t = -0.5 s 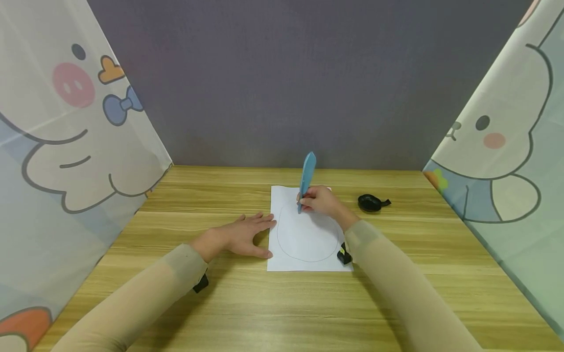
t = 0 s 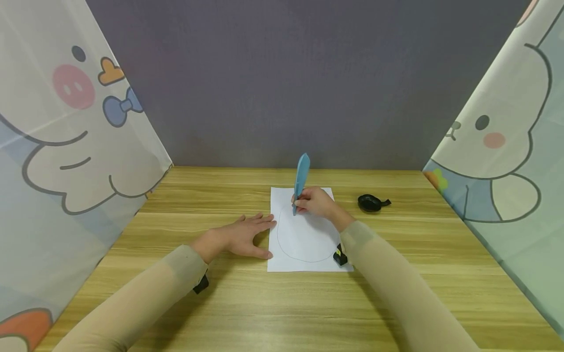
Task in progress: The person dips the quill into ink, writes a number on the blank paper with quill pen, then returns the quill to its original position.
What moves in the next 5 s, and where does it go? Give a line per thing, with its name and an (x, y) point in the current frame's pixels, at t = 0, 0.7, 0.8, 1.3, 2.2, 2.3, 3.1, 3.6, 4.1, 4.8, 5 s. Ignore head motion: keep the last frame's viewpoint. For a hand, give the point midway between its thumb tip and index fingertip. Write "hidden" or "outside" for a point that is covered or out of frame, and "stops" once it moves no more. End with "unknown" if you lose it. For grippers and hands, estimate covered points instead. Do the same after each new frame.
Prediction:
blue feather quill pen: (301, 178) (294, 181) (294, 181) (289, 182) (283, 185) (283, 185) (324, 178) (353, 181) (362, 182) (368, 179) (369, 181)
right hand: (293, 204) (286, 207) (286, 207) (282, 209) (277, 212) (276, 212) (312, 205) (341, 207) (350, 208) (356, 199) (357, 198)

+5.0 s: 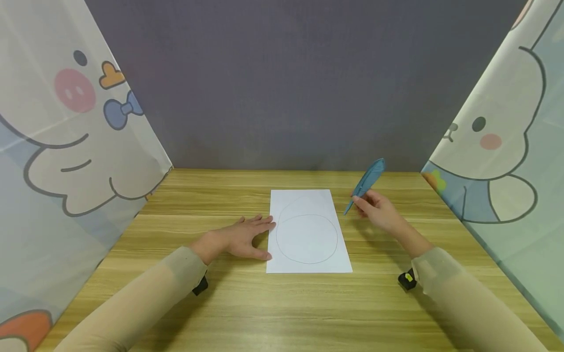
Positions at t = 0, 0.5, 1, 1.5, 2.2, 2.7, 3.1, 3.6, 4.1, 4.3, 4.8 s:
blue feather quill pen: (367, 182) (371, 192) (370, 198) (372, 192) (375, 207) (387, 214) (402, 222) (397, 224) (399, 228) stops
right hand: (356, 199) (358, 202) (357, 204) (359, 202) (367, 198) (386, 198) (404, 210) (399, 216) (398, 220) stops

